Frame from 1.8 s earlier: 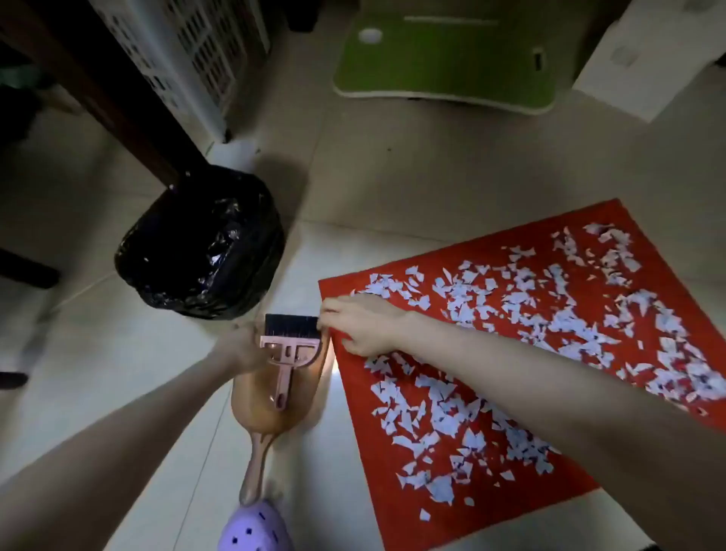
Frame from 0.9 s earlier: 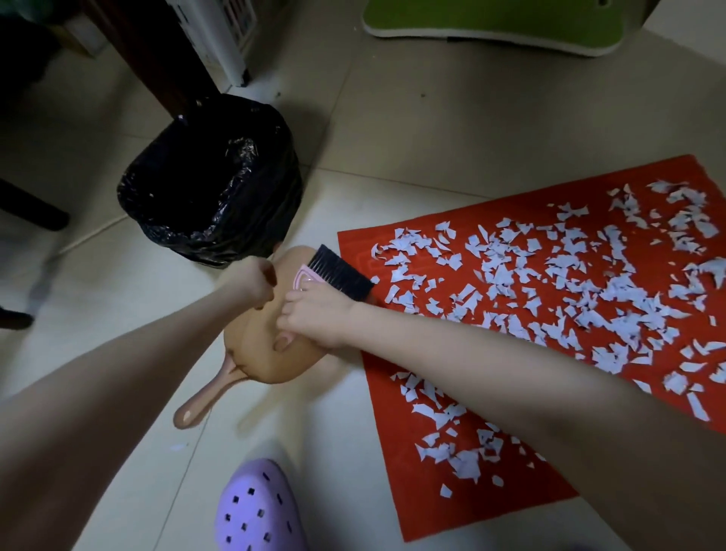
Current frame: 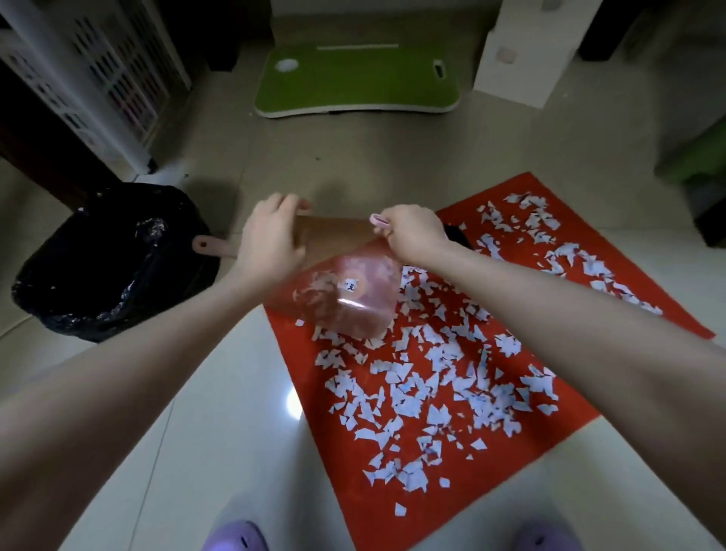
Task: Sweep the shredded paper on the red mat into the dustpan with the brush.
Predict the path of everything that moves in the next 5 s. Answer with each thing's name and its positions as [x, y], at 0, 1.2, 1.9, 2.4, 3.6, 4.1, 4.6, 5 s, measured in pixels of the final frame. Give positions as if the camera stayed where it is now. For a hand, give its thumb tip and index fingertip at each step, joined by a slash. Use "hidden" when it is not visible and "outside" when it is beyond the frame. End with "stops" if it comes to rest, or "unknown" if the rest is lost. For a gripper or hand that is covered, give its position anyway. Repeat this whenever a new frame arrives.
translucent brown dustpan: [335, 273] [333, 189] [275, 198] [290, 196] [309, 209] [309, 210] [315, 223] [318, 226]
pink hand brush: [417, 231] [395, 268] [301, 297] [330, 290] [366, 301] [353, 319] [327, 365] [368, 318]
shredded white paper: [459, 347] [459, 347] [446, 317] [444, 314] [447, 331] [454, 325] [458, 323] [457, 330]
left hand: [295, 236]/[304, 209] [310, 228]/[305, 252] [265, 236]/[270, 254] [276, 233]/[279, 251] [290, 245]/[291, 265] [291, 247]/[291, 268] [296, 257]/[295, 276] [299, 260]/[298, 282]
right hand: [393, 228]/[384, 240] [416, 214]/[399, 246] [300, 280]/[311, 293] [331, 273]/[334, 281] [373, 284]/[370, 287] [353, 305]/[350, 309] [327, 350]/[327, 353] [371, 307]/[371, 309]

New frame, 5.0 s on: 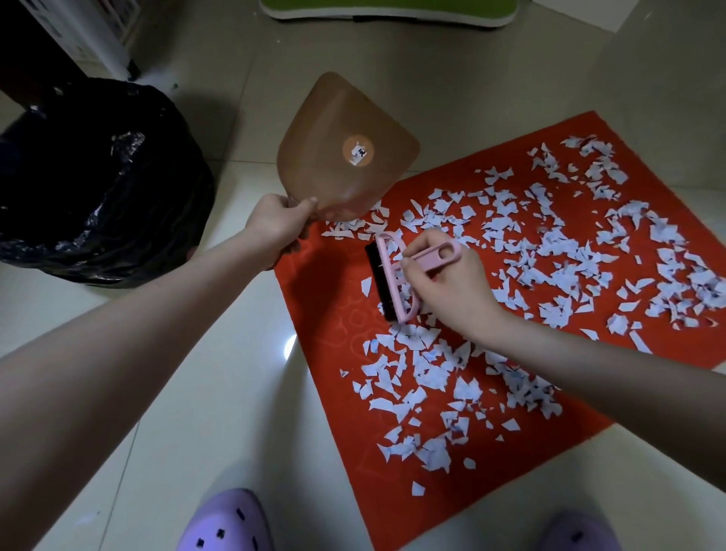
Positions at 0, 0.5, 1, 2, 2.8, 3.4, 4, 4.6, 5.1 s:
translucent brown dustpan: [343, 150] [346, 153] [351, 155] [350, 155] [342, 152] [331, 149] [304, 130] [311, 131] [319, 134]
pink hand brush: [400, 273] [363, 359] [408, 286] [374, 333] [367, 303] [347, 286] [357, 222] [398, 220] [371, 214]
shredded white paper: [505, 295] [506, 292] [511, 293] [515, 289] [508, 286] [507, 283] [505, 274] [508, 267] [510, 265]
left hand: [314, 195]/[313, 222] [317, 197]/[314, 224] [320, 198]/[317, 226] [321, 199]/[318, 226] [314, 196]/[312, 224] [306, 195]/[302, 220] [285, 179]/[288, 206] [290, 180]/[294, 206] [297, 184]/[300, 209]
right hand: [405, 259]/[406, 262] [363, 342]/[359, 344] [410, 267]/[406, 270] [373, 318]/[372, 322] [363, 292]/[368, 295] [344, 276]/[349, 277] [366, 198]/[365, 213] [406, 199]/[404, 204] [380, 192]/[378, 202]

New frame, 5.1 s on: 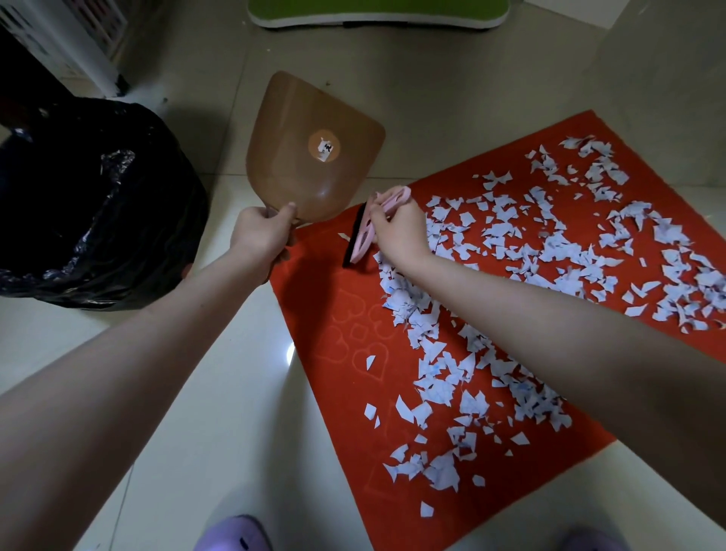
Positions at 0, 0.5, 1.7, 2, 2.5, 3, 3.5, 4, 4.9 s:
translucent brown dustpan: [311, 148] [321, 149] [312, 154] [321, 159] [324, 156] [333, 156] [337, 160] [342, 162] [356, 168]
pink hand brush: [368, 227] [416, 224] [367, 259] [425, 256] [381, 245] [388, 295] [435, 282] [427, 321] [394, 367]
shredded white paper: [513, 276] [517, 278] [518, 284] [522, 286] [520, 282] [523, 288] [533, 285] [523, 283] [520, 288]
left hand: [291, 200]/[295, 225] [300, 199]/[302, 225] [291, 205]/[293, 232] [299, 208]/[301, 234] [301, 207]/[302, 234] [309, 206]/[309, 232] [312, 208]/[311, 236] [316, 211]/[315, 239] [328, 215]/[325, 244]
right hand: [376, 204]/[374, 215] [436, 204]/[435, 208] [369, 241]/[367, 253] [434, 238]/[431, 239] [384, 226]/[384, 237] [392, 280]/[393, 281] [448, 273]/[447, 267] [427, 309]/[418, 314] [394, 357]/[391, 360]

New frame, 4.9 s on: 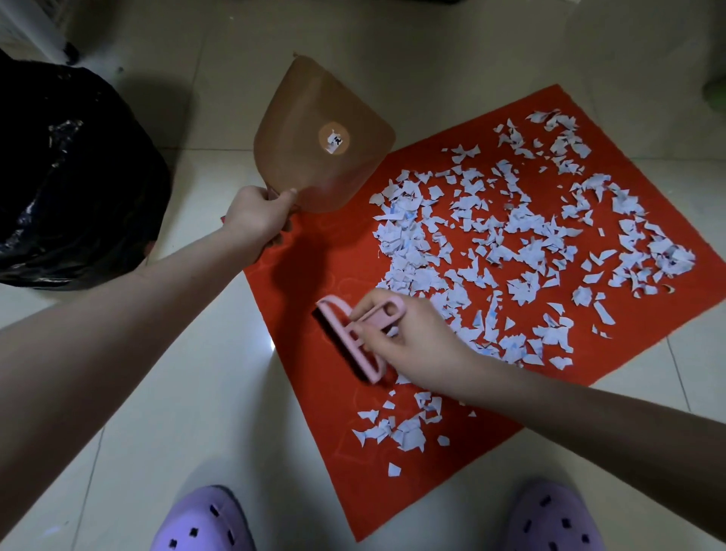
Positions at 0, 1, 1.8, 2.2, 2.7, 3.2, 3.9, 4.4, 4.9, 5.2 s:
translucent brown dustpan: [319, 137] [327, 140] [332, 143] [332, 145] [326, 145] [321, 149] [314, 154] [319, 154] [346, 159] [350, 158]
pink hand brush: [356, 333] [378, 310] [375, 320] [362, 347] [360, 345] [397, 304] [363, 290] [367, 285] [457, 221] [449, 260]
left hand: [292, 186]/[290, 216] [300, 188]/[301, 215] [305, 190]/[305, 218] [306, 191]/[302, 219] [300, 192]/[298, 220] [295, 195]/[293, 221] [288, 200]/[287, 229] [293, 199]/[293, 226] [314, 201]/[311, 227] [319, 200]/[314, 227]
right hand: [357, 323]/[353, 326] [379, 300]/[375, 303] [371, 328]/[368, 330] [360, 331]/[364, 337] [364, 331]/[363, 335] [391, 294]/[390, 298] [374, 327]/[377, 336] [373, 323]/[372, 329] [463, 226]/[470, 224] [438, 222]/[431, 241]

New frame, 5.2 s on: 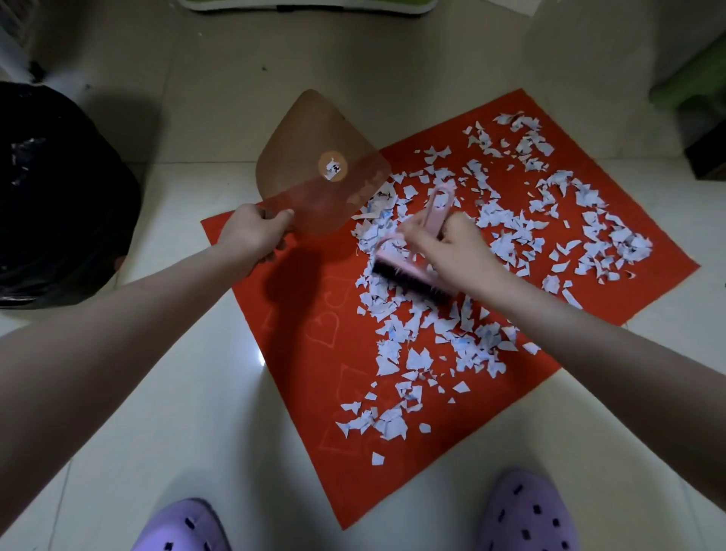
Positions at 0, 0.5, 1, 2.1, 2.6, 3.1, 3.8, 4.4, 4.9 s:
translucent brown dustpan: [318, 166] [320, 169] [324, 172] [339, 175] [340, 173] [341, 173] [341, 174] [329, 161] [310, 156]
pink hand brush: [415, 259] [350, 426] [403, 299] [418, 398] [405, 331] [423, 277] [418, 298] [423, 270] [397, 257]
shredded white paper: [476, 244] [460, 257] [474, 250] [478, 248] [480, 244] [483, 241] [482, 243] [488, 233] [486, 238]
left hand: [290, 207]/[286, 233] [291, 209]/[286, 235] [296, 211]/[289, 236] [309, 214]/[302, 240] [310, 212]/[304, 239] [310, 212]/[304, 240] [311, 213]/[306, 238] [302, 206]/[299, 231] [289, 203]/[291, 227]
right hand: [402, 223]/[398, 242] [340, 404]/[333, 402] [410, 282]/[401, 277] [411, 378]/[402, 376] [410, 312]/[403, 305] [425, 260]/[420, 257] [419, 287]/[413, 281] [424, 247]/[418, 251] [406, 236]/[398, 239]

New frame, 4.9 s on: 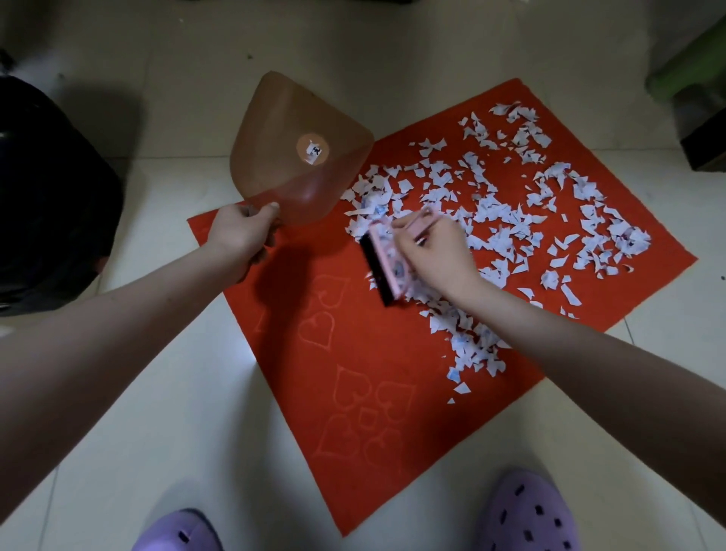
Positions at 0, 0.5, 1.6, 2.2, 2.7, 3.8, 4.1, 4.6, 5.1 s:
translucent brown dustpan: [296, 150] [293, 141] [296, 136] [291, 138] [314, 143] [348, 154] [353, 151] [376, 156] [376, 156]
pink hand brush: [390, 256] [357, 227] [423, 186] [371, 202] [372, 260] [435, 308] [448, 333] [474, 286] [477, 325]
shredded white paper: [482, 235] [482, 234] [492, 234] [488, 233] [493, 229] [500, 231] [506, 230] [508, 229] [502, 228]
left hand: [276, 201]/[278, 226] [274, 197]/[276, 219] [281, 191]/[284, 213] [275, 192]/[279, 216] [293, 195]/[295, 217] [321, 202]/[324, 226] [328, 202]/[329, 227] [347, 205]/[348, 231] [347, 205]/[347, 230]
right hand: [399, 234]/[391, 237] [368, 207]/[359, 205] [442, 165]/[433, 168] [387, 173]/[379, 180] [382, 243]/[375, 241] [436, 293]/[433, 296] [457, 312]/[448, 310] [483, 283]/[478, 274] [477, 315]/[472, 313]

